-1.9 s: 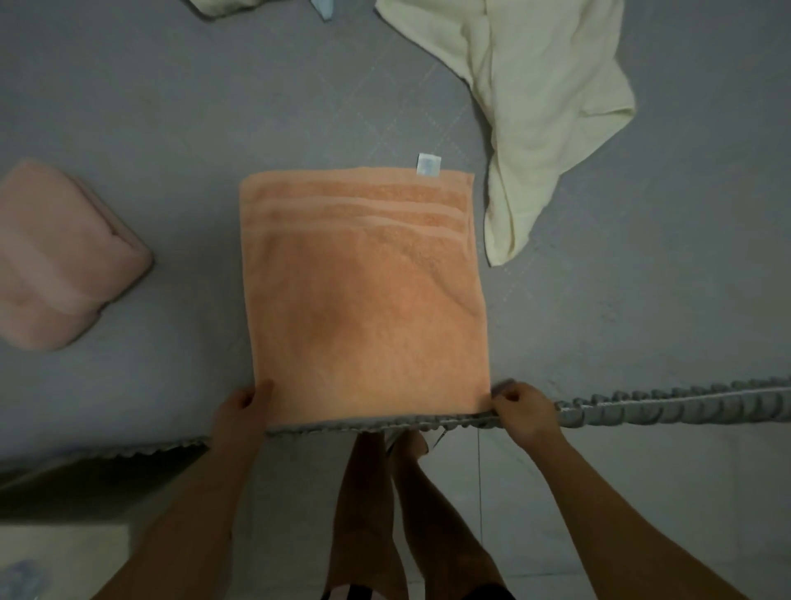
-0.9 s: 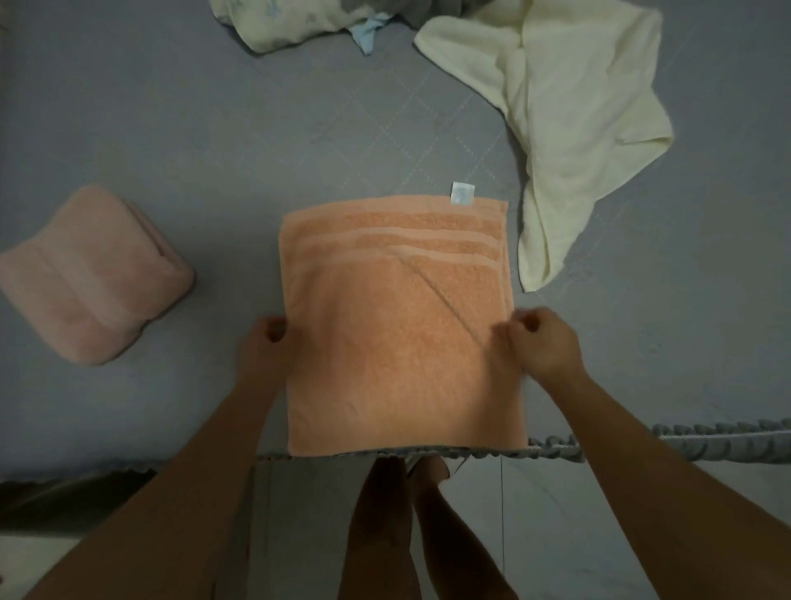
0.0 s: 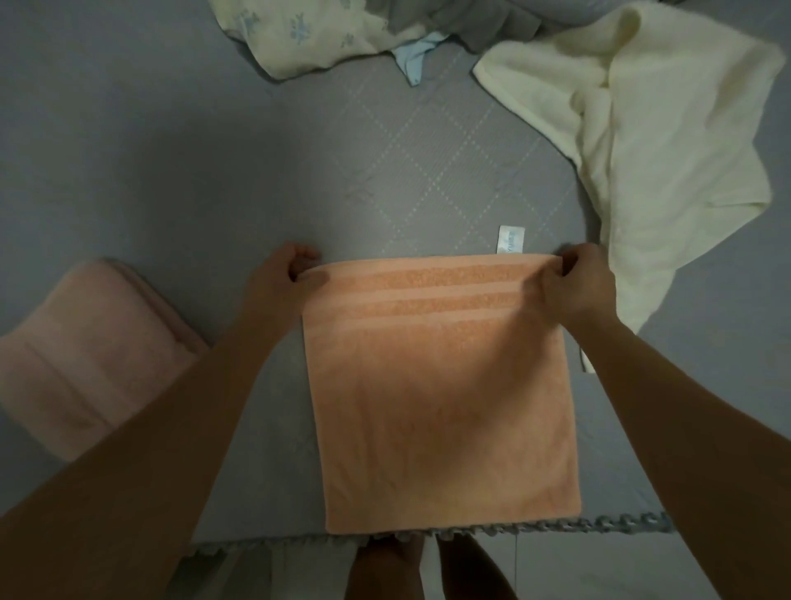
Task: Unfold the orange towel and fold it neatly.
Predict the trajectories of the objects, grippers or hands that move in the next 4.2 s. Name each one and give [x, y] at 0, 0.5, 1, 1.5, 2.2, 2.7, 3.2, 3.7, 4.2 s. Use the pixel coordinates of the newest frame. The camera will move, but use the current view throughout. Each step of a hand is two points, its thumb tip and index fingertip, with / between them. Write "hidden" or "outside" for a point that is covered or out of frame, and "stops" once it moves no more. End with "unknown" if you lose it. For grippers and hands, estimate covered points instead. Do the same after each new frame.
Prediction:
orange towel: [442, 390] [427, 328] [426, 323] [426, 323] [434, 359] [445, 411] [442, 361] [431, 354] [426, 350]
left hand: [322, 275]/[318, 265] [292, 222]/[280, 180] [376, 376]/[368, 333] [407, 447]/[396, 406] [326, 503]/[331, 485] [298, 442]/[292, 438] [315, 340]/[298, 330] [304, 347]/[281, 318] [356, 374]/[340, 330]
right hand: [558, 265]/[558, 258] [547, 194]/[549, 181] [479, 340]/[497, 288] [493, 430]/[501, 378] [568, 478]/[548, 464] [584, 397]/[574, 388] [557, 325]/[564, 324] [563, 314]/[565, 306] [463, 355]/[477, 305]

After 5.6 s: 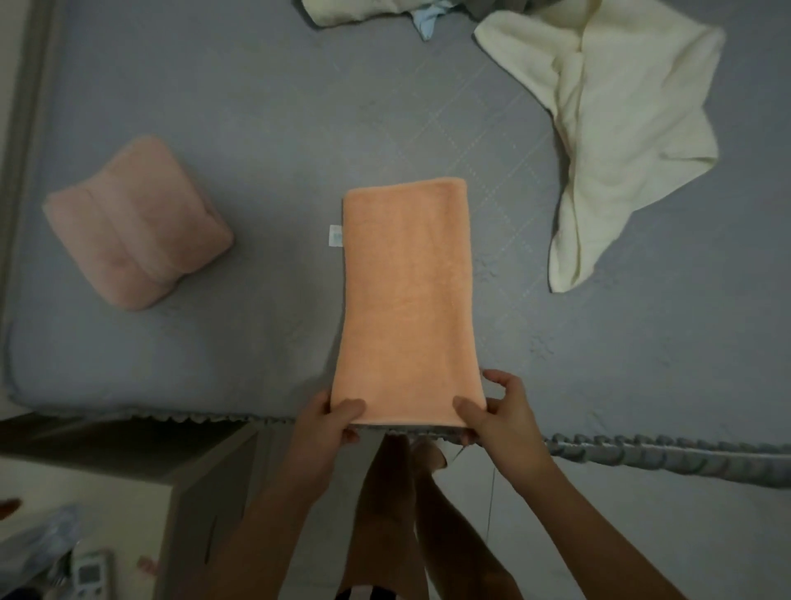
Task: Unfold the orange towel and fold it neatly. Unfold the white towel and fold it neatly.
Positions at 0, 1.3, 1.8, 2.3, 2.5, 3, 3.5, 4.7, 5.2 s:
orange towel: [408, 303] [422, 279] [418, 284] [414, 282] [417, 300] [247, 220] [167, 234] [125, 231] [125, 231]
white towel: [624, 118] [624, 118] [624, 118] [624, 118] [624, 118] [624, 118] [624, 118] [594, 123] [547, 213]
left hand: [364, 405]/[361, 396] [372, 220]/[367, 220] [381, 223]/[368, 226] [371, 270]/[363, 293] [375, 291]/[377, 305] [127, 206]/[132, 210] [104, 254]/[93, 230] [591, 180]/[561, 164] [505, 309]/[498, 296]
right hand: [456, 400]/[482, 375] [453, 217]/[460, 214] [441, 214]/[441, 202] [463, 256]/[472, 266] [468, 264]/[468, 280] [267, 191]/[274, 200] [203, 254]/[202, 214] [607, 186]/[621, 184] [615, 220]/[606, 234]

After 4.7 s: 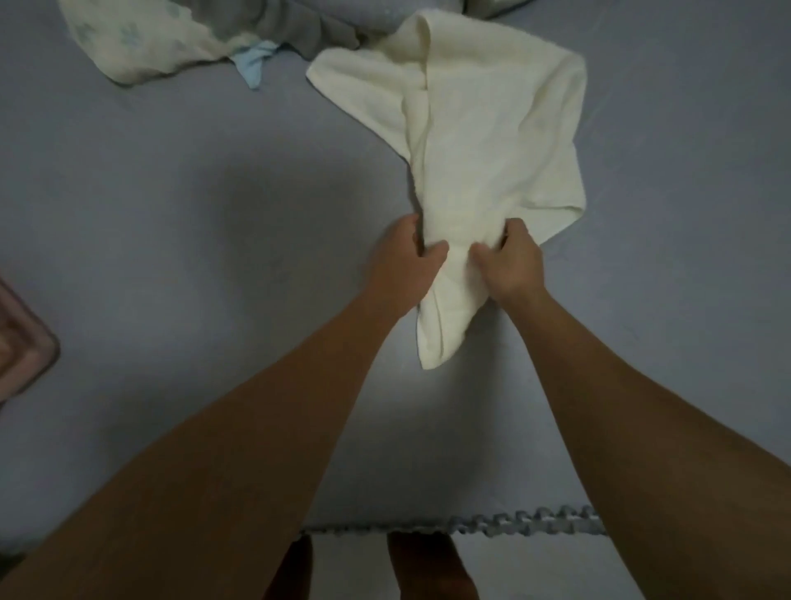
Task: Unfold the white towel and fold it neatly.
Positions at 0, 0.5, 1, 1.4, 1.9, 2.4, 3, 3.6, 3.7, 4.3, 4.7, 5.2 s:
white towel: [476, 155] [436, 261] [422, 298] [417, 300] [317, 337] [242, 342] [260, 364] outside outside [296, 374] [290, 381] [267, 372]
left hand: [447, 245]/[421, 222] [374, 396]/[372, 375] [343, 335]/[353, 333] [373, 336]/[372, 337] [152, 378]/[161, 356] [87, 364]/[81, 359] [141, 434]/[165, 421] outside unknown
right hand: [475, 243]/[494, 237] [481, 287]/[482, 295] [444, 342]/[436, 335] [414, 349]/[406, 342] [356, 349]/[359, 349] [364, 404]/[362, 384] [305, 362]/[333, 368] outside [341, 3]/outside [428, 466]/[438, 462] [381, 337]/[398, 326] [366, 262]/[376, 261]

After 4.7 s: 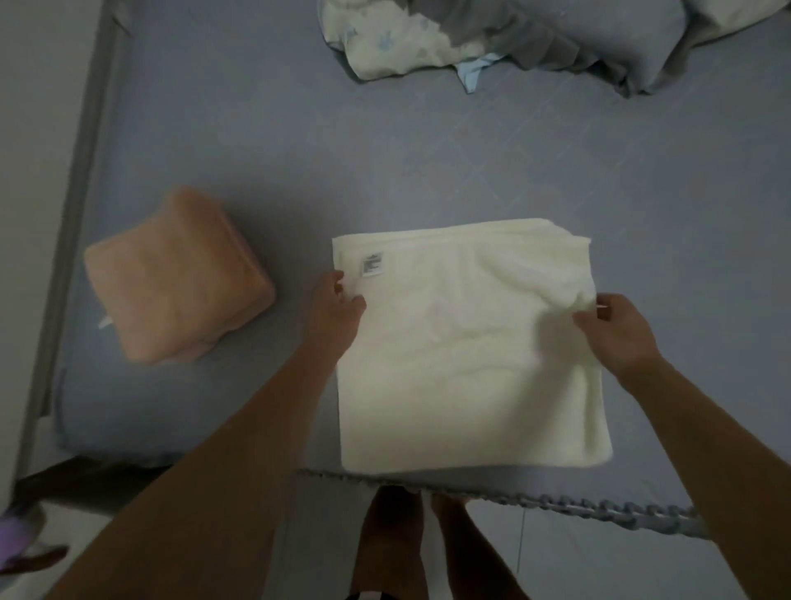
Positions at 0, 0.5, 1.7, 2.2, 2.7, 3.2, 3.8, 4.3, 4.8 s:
white towel: [470, 349] [461, 336] [470, 268] [464, 285] [464, 285] [464, 285] [464, 285] [468, 321] [466, 341]
left hand: [359, 298]/[344, 278] [335, 244]/[330, 252] [357, 170]/[355, 162] [407, 236]/[397, 196] [436, 287]/[431, 249] [383, 385]/[376, 343] [368, 417]/[375, 382] [360, 436]/[359, 432] [338, 321]/[340, 315]
right hand: [573, 316]/[580, 311] [566, 248]/[572, 249] [592, 166]/[597, 151] [496, 238]/[507, 197] [455, 312]/[461, 271] [573, 368]/[589, 319] [592, 400]/[593, 348] [600, 425]/[585, 411] [597, 279]/[596, 282]

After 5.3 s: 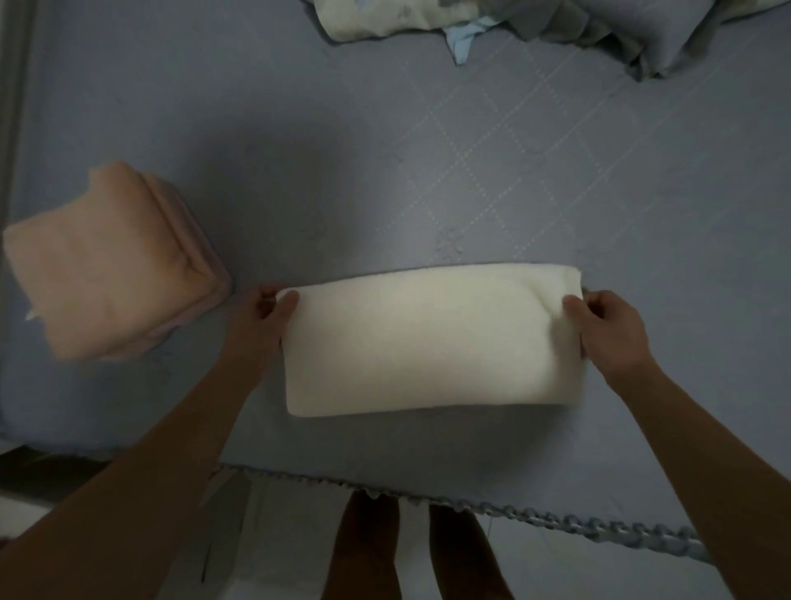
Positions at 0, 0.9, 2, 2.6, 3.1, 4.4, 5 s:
white towel: [433, 339] [429, 344] [432, 345] [458, 311] [464, 349] [464, 356] [463, 372]
left hand: [293, 295]/[291, 300] [279, 313]/[280, 330] [371, 310]/[353, 289] [380, 388]/[380, 391] [398, 446]/[363, 425] [433, 316]/[434, 275] [441, 324]/[417, 321]
right hand: [567, 299]/[573, 313] [564, 298]/[560, 309] [557, 368]/[570, 377] [528, 311]/[516, 321] [515, 463]/[536, 444] [517, 320]/[529, 278] [513, 328]/[513, 325]

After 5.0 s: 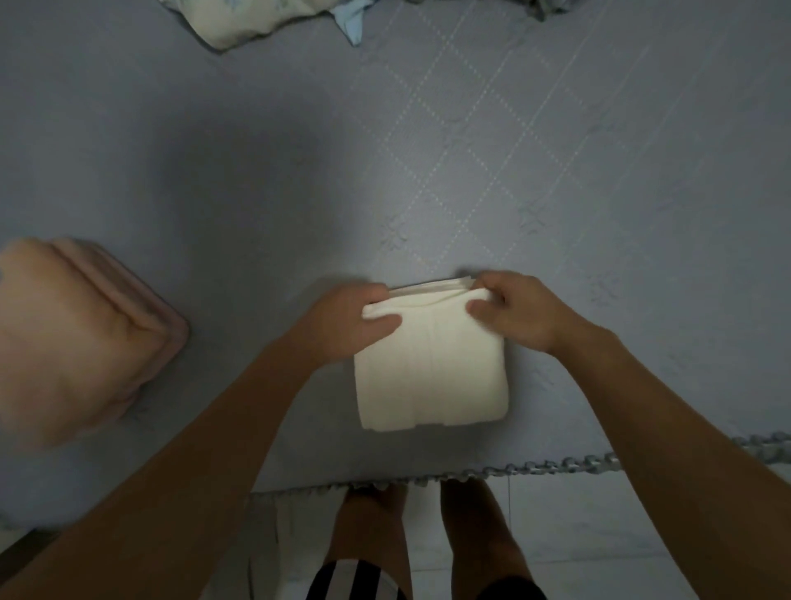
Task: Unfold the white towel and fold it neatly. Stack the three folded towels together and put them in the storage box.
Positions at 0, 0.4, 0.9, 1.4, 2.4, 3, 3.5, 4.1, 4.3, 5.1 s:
orange towel: [68, 340] [68, 340] [68, 340] [68, 340] [68, 340] [68, 340] [181, 266] outside hidden outside
white towel: [431, 359] [430, 362] [427, 353] [425, 351] [445, 349] outside [44, 345] hidden hidden hidden
folded pink towel: [163, 328] [163, 328] [163, 328] [163, 328] [163, 328] hidden hidden [382, 591] outside outside
left hand: [398, 319]/[374, 322] [395, 321]/[391, 308] [380, 293]/[371, 290] [371, 332]/[367, 317] [392, 332]/[348, 306] outside outside/[60, 364] unknown
right hand: [470, 305]/[469, 301] [472, 307]/[468, 299] [464, 282]/[455, 268] [463, 311]/[471, 303] [507, 343]/[513, 352] outside/[57, 329] [40, 337]/[110, 311] unknown

